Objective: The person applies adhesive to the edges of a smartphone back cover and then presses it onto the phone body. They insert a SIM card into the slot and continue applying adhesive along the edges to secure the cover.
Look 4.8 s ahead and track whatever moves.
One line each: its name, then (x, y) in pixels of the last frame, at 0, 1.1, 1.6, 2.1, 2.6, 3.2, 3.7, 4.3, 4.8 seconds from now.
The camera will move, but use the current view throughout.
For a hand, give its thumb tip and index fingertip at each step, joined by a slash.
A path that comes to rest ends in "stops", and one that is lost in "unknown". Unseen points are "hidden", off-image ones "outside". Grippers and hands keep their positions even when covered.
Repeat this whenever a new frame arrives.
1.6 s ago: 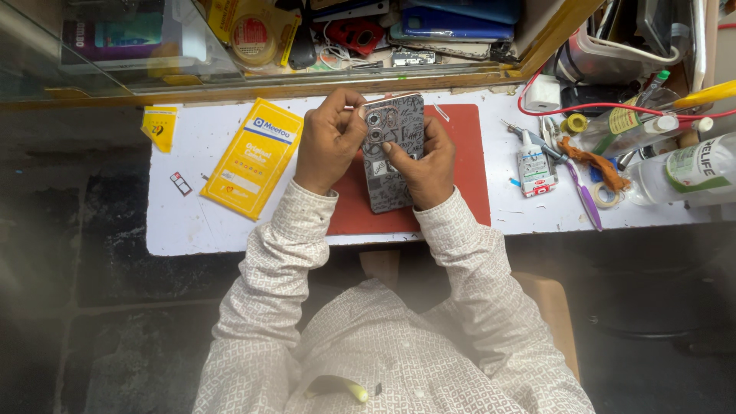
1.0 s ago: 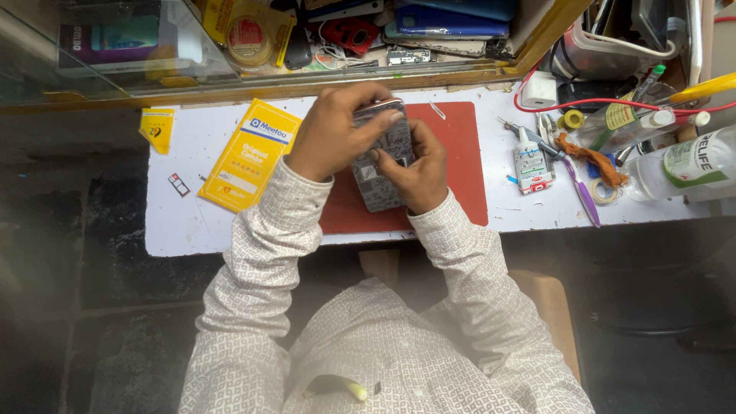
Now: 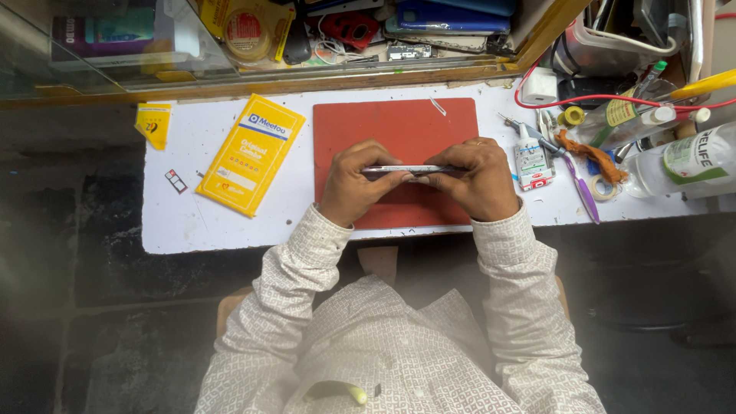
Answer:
smartphone with patterned gray back: (414, 170) (421, 166) (420, 164) (420, 162) (420, 162) (418, 158) (415, 160) (408, 156) (434, 131)
left hand: (407, 177)/(398, 168) (398, 168)/(393, 160) (400, 164)/(394, 158) (399, 161)/(393, 155) (397, 159)/(392, 153) (407, 158)/(405, 130) (410, 147)/(412, 134) (382, 135)/(405, 122) (452, 130)/(439, 125)
right hand: (422, 179)/(432, 164) (475, 161)/(473, 148) (430, 158)/(468, 147) (462, 151)/(469, 140) (478, 153)/(471, 139) (436, 151)/(446, 132) (445, 155)/(443, 133) (440, 140)/(438, 127) (467, 126)/(461, 118)

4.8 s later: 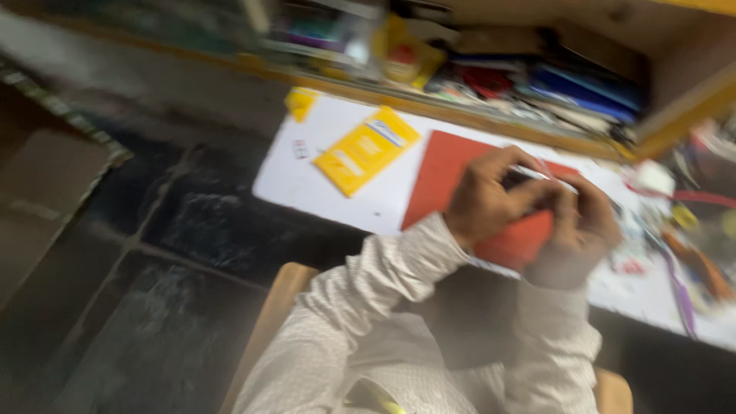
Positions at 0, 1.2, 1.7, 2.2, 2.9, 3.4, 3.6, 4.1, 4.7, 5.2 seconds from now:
smartphone with patterned gray back: (531, 184) (533, 174) (537, 172) (544, 177) (548, 185) (523, 195) (522, 195) (505, 189) (491, 205) (504, 212)
left hand: (552, 186)/(538, 179) (546, 153)/(551, 144) (546, 156)/(553, 142) (546, 156)/(553, 138) (547, 173)/(558, 168) (513, 184)/(520, 174) (511, 184)/(516, 174) (494, 172)/(494, 167) (478, 193)/(477, 177) (469, 185)/(478, 179)
right hand: (565, 190)/(561, 181) (559, 147)/(560, 143) (553, 146)/(556, 144) (555, 153)/(562, 152) (547, 156)/(558, 157) (571, 190)/(569, 179) (570, 192)/(567, 177) (515, 208)/(514, 198) (506, 208)/(514, 201) (528, 219)/(545, 209)

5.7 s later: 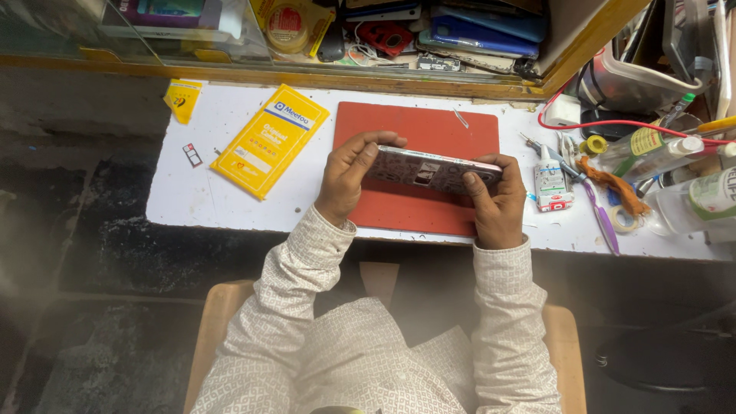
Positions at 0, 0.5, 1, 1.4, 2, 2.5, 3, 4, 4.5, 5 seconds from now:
left hand: (375, 145)/(394, 137) (396, 160)/(397, 148) (395, 161)/(395, 146) (391, 166)/(391, 152) (394, 170)/(391, 156) (386, 158)/(392, 145) (393, 151)/(395, 140) (396, 148)/(400, 136) stops
right hand: (466, 174)/(478, 164) (467, 178)/(479, 167) (467, 182)/(483, 163) (489, 180)/(487, 167) (488, 179)/(484, 166) (500, 173)/(487, 162) (472, 156)/(482, 156) (478, 150)/(477, 149) (453, 145)/(472, 147) (478, 144)/(475, 139)

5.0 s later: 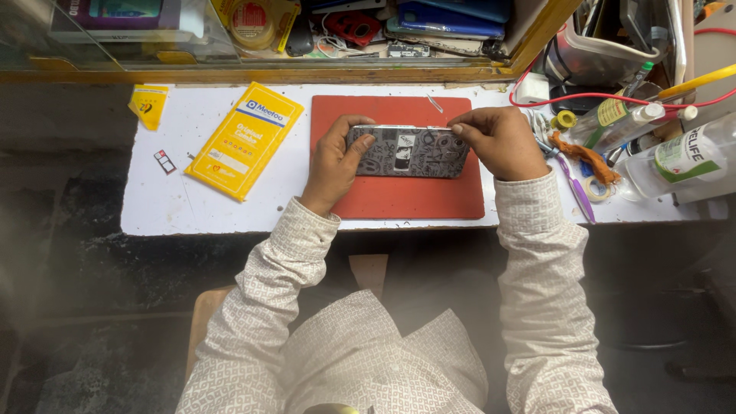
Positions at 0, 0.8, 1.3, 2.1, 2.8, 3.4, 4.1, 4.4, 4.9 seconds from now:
smartphone with patterned gray back: (408, 152) (402, 149) (401, 150) (401, 147) (395, 146) (398, 146) (411, 146) (423, 145) (436, 168)
left hand: (374, 135)/(376, 123) (371, 130)/(372, 116) (369, 131)/(371, 119) (372, 126)/(373, 115) (365, 117)/(369, 109) (337, 110)/(366, 111) (371, 122)/(382, 126) (404, 153)/(402, 123) (415, 179)/(420, 164)
right hand: (455, 127)/(452, 123) (458, 142)/(453, 116) (456, 171)/(458, 125) (424, 176)/(460, 104) (417, 165)/(406, 144) (423, 161)/(415, 143) (433, 161)/(430, 139) (439, 160)/(442, 144) (437, 164)/(434, 150)

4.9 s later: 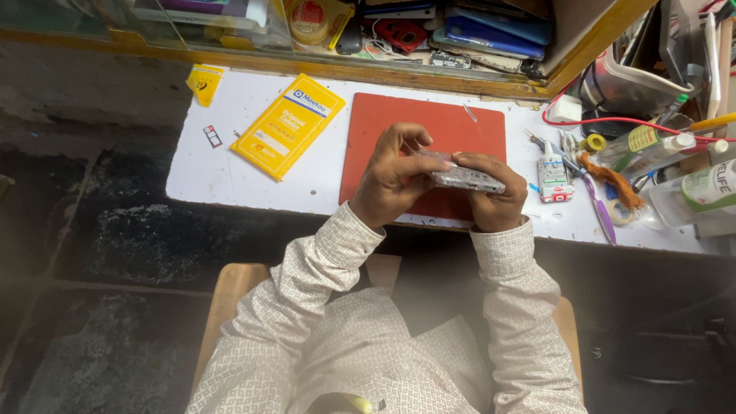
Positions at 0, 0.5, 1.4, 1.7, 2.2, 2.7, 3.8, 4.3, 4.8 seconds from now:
smartphone with patterned gray back: (462, 175) (460, 182) (516, 148) (514, 147) (505, 147) (506, 163) (452, 151) stops
SIM tray with red and white SIM card: (213, 136) (213, 136) (214, 134) (216, 137) (218, 158) (213, 165) (205, 157) stops
left hand: (441, 182)/(449, 167) (443, 194)/(450, 182) (232, 127)/(204, 133) (230, 135)/(206, 137) (224, 160)/(207, 161) (216, 166)/(197, 165) (205, 160)/(196, 158) (199, 164)/(189, 162) (201, 164)/(192, 161)
right hand: (462, 172)/(462, 157) (447, 183)/(456, 160) (506, 155)/(519, 140) (506, 153)/(514, 140) (515, 152)/(513, 141) (527, 157)/(510, 142) (475, 147)/(470, 135) (600, 323)/(646, 272) (516, 392)/(579, 375)

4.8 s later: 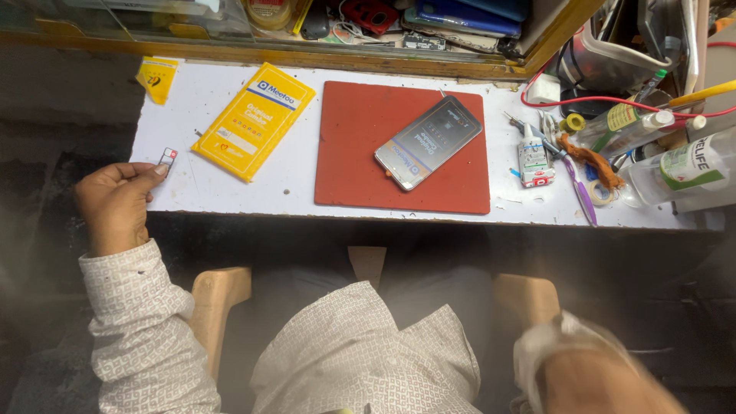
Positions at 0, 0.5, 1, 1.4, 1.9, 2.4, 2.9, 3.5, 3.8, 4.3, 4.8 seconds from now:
smartphone with patterned gray back: (429, 141) (423, 150) (442, 154) (428, 152) (416, 163) (413, 164) (411, 164) (407, 164) (405, 164) (425, 156) (428, 162)
SIM tray with red and white SIM card: (167, 160) (174, 163) (249, 156) (338, 153) (361, 151) (363, 149) (361, 147) (360, 144) (361, 143) hidden hidden
left hand: (167, 166)/(156, 164) (176, 170)/(166, 166) (241, 165)/(237, 162) (328, 158)/(322, 158) (352, 153)/(346, 155) (356, 151)/(348, 154) (355, 148)/(347, 152) (354, 144)/(344, 149) (358, 141)/(350, 144) (377, 115)/(385, 84) (400, 121)/(412, 83)
right hand: (506, 395)/(570, 391) (454, 174)/(426, 109) (457, 164)/(462, 133) (438, 151)/(419, 129) (428, 160)/(409, 134) (425, 161)/(407, 133) (423, 164)/(407, 132) (418, 165)/(407, 129) (417, 165)/(408, 129) (435, 153)/(417, 125) (439, 157)/(415, 131)

